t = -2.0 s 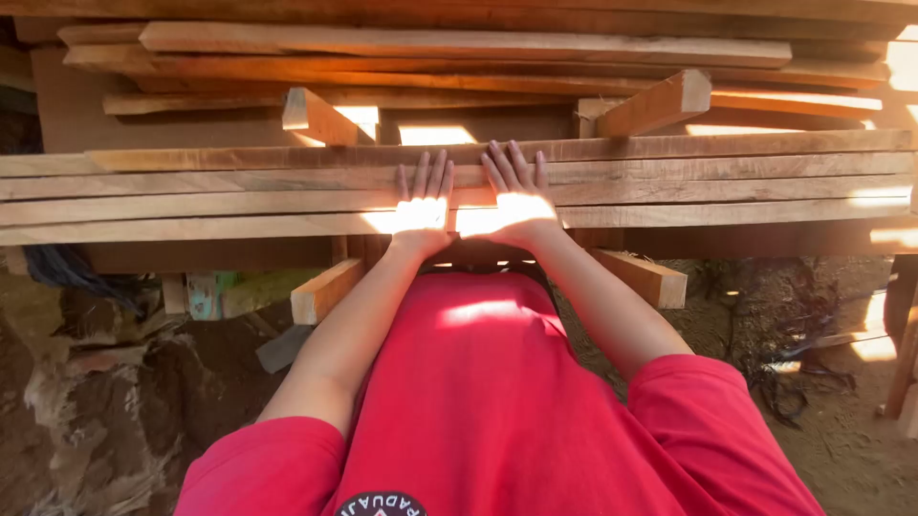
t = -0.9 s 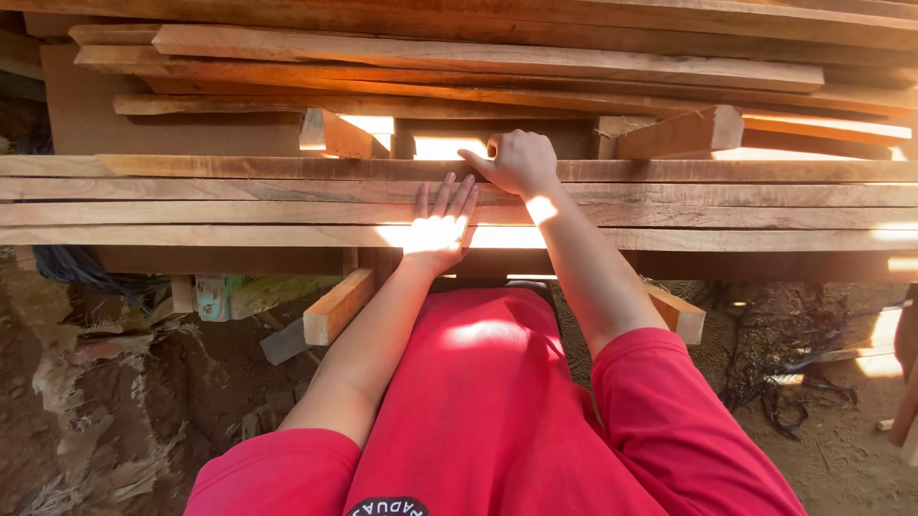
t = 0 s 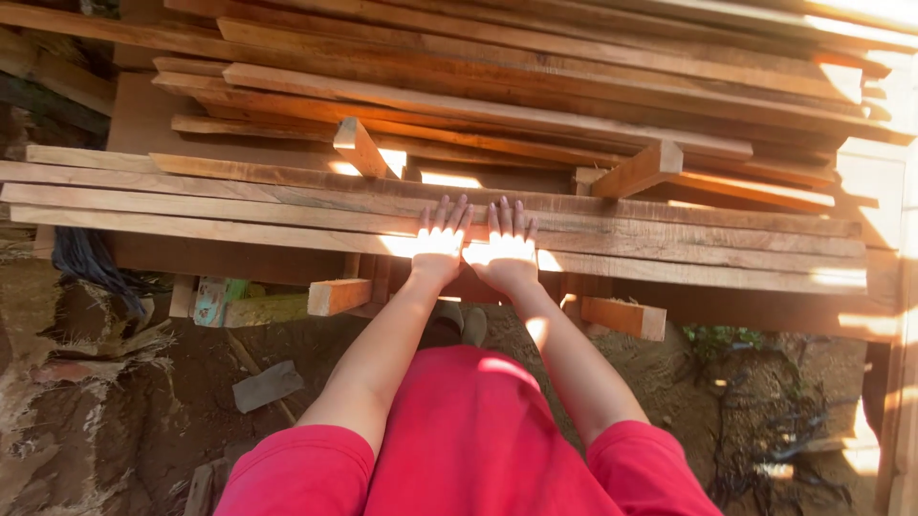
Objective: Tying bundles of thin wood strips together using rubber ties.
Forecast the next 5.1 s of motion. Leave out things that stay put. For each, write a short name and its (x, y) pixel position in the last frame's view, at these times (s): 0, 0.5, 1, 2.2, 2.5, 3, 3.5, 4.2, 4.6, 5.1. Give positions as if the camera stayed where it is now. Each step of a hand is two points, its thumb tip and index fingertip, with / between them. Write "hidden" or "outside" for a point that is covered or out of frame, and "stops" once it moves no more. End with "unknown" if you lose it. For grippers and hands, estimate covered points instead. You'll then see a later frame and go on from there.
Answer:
black rubber tie: hidden hidden hidden hidden hidden (136, 251) (164, 269) (158, 61) (217, 52) (260, 160)
left hand: (462, 261)/(470, 208) (479, 249)/(456, 224) (258, 205)/(251, 174) (79, 251)/(75, 245) (103, 251)/(93, 246) (123, 252)/(118, 249) (123, 247)/(116, 245) (119, 245)/(108, 242) (135, 238)/(124, 237) (302, 170)/(321, 165)
right hand: (470, 261)/(494, 208) (461, 253)/(492, 207) (261, 213)/(288, 183) (127, 261)/(140, 245) (127, 254)/(145, 248) (118, 250)/(147, 254) (156, 274)/(165, 262) (199, 107)/(191, 114) (269, 76)/(262, 73) (347, 240)/(351, 240)

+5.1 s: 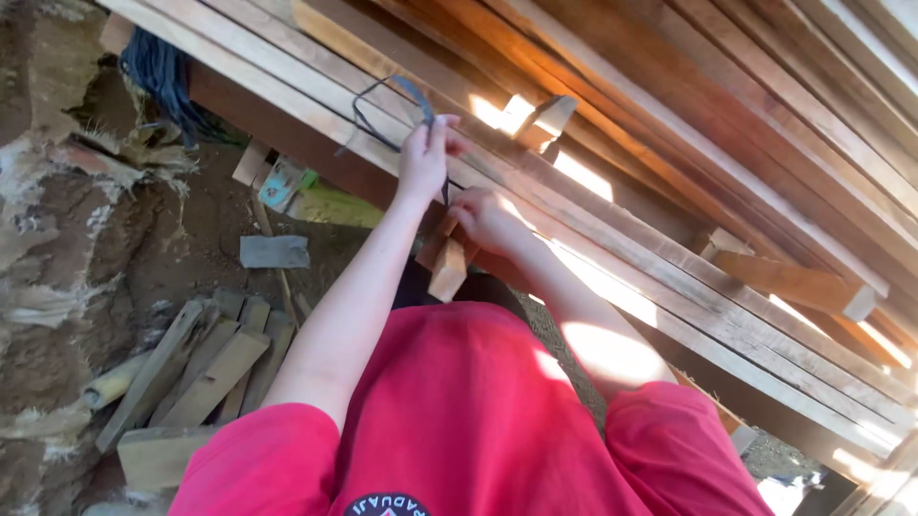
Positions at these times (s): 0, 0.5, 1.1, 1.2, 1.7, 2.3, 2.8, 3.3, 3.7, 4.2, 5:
black rubber tie: (402, 86) (431, 155) (467, 114) (481, 141) (476, 123) (469, 131) (405, 200) (374, 172) (426, 162) (409, 163) (411, 162)
left hand: (442, 120)/(461, 121) (450, 198)/(454, 221) (385, 181)/(403, 180) (391, 179)/(409, 178) (408, 188)/(424, 187) (392, 187)/(405, 197) (402, 202)/(409, 174) (378, 177)/(386, 196) (423, 157)/(416, 168) (447, 103)/(443, 123) (446, 90)/(445, 96)
right hand: (450, 210)/(452, 209) (428, 161)/(423, 151) (437, 74)/(437, 79) (422, 64)/(437, 94) (411, 68)/(446, 95) (466, 167)/(467, 144) (478, 168)/(458, 159) (442, 107)/(443, 97) (438, 106)/(442, 109) (430, 120)/(435, 122) (447, 96)/(435, 111)

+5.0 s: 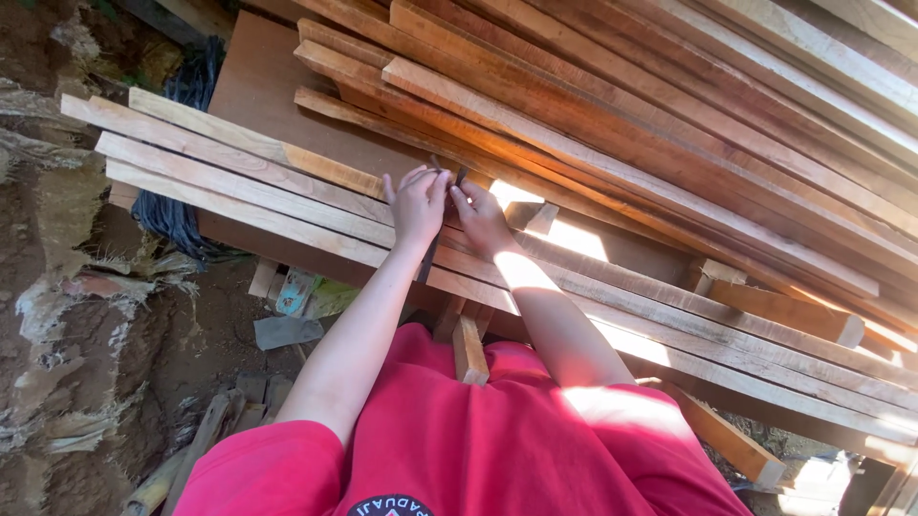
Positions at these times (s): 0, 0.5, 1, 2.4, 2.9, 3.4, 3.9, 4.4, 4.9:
black rubber tie: (430, 251) (435, 215) (430, 253) (439, 240) (440, 243) (447, 229) (449, 231) (432, 246) (444, 212)
left hand: (449, 175)/(448, 178) (453, 208)/(447, 203) (448, 206)/(445, 204) (442, 216)/(443, 208) (447, 217)/(449, 209) (448, 216)/(459, 225) (442, 240)/(450, 252) (444, 172)/(451, 196) (443, 214)/(443, 235)
right hand: (454, 189)/(446, 203) (446, 193)/(442, 205) (461, 213)/(450, 207) (454, 199)/(447, 198) (456, 201)/(452, 203) (462, 203)/(461, 214) (461, 193)/(465, 208) (457, 190)/(463, 202) (451, 182)/(453, 199)

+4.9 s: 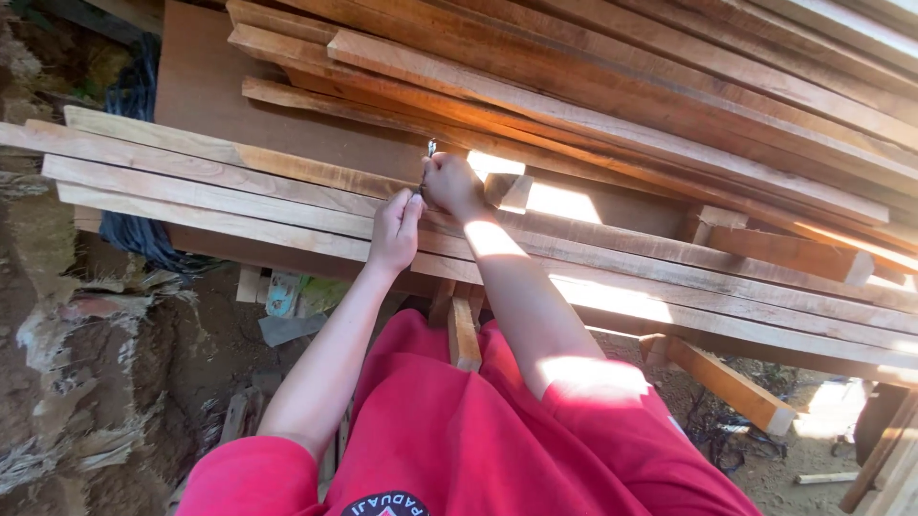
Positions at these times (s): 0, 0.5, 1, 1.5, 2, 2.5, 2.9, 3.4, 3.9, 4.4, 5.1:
black rubber tie: (422, 195) (417, 209) (411, 244) (422, 184) (429, 198) (434, 199) (434, 199) (434, 195) (435, 196) (435, 193) (410, 238)
left hand: (418, 197)/(421, 220) (424, 211)/(406, 177) (422, 182)/(419, 188) (422, 184)/(422, 203) (429, 206)/(424, 217) (433, 207)/(425, 220) (434, 209)/(426, 221) (434, 204)/(427, 216) (435, 203)/(428, 215) (436, 200)/(427, 213) (405, 177)/(419, 195)

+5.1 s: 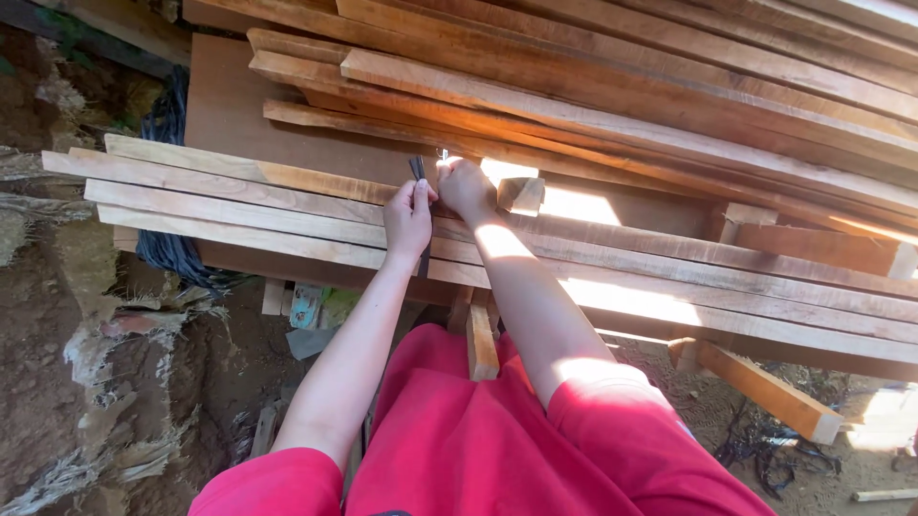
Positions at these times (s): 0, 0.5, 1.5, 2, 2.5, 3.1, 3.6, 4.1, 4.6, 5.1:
black rubber tie: (427, 244) (430, 236) (435, 203) (433, 199) (429, 212) (431, 229) (430, 224) (426, 232) stops
left hand: (422, 183)/(436, 200) (426, 166)/(435, 186) (432, 210)/(433, 230) (431, 204)/(434, 225) (422, 198)/(433, 219) (437, 157)/(445, 169) (429, 191)/(430, 188) stops
right hand: (447, 165)/(449, 185) (448, 166)/(451, 183) (445, 176)/(449, 178) (437, 184)/(441, 181) (437, 181)/(434, 180) (438, 193)/(430, 187) (437, 186)/(431, 181) (437, 184)/(432, 187) (435, 197)/(436, 188) (439, 189)/(440, 189)

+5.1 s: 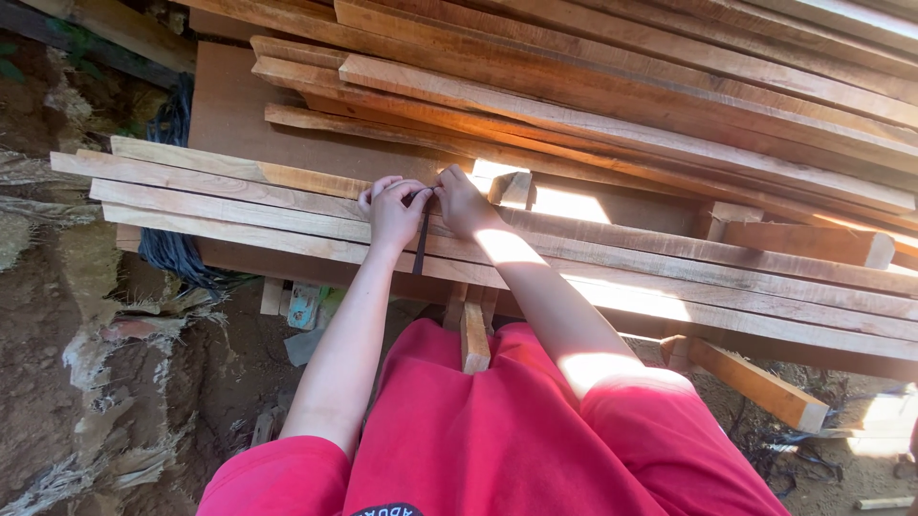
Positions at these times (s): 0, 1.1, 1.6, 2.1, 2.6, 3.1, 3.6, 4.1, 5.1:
black rubber tie: (423, 229) (424, 228) (426, 229) (437, 205) stops
left hand: (429, 193)/(429, 191) (428, 175)/(422, 182) (425, 163)/(421, 169) (433, 184)/(405, 151) (480, 272)/(451, 214) (483, 275)/(450, 217) (481, 269)/(450, 221) (476, 269)/(449, 220) (164, 191)/(185, 190)
right hand: (437, 188)/(439, 189) (434, 192)/(443, 192) (439, 207)/(448, 208) (451, 219)/(458, 220) (513, 284)/(551, 241) (517, 287)/(549, 244) (516, 284)/(548, 240) (512, 283)/(545, 240) (189, 220)/(187, 189)

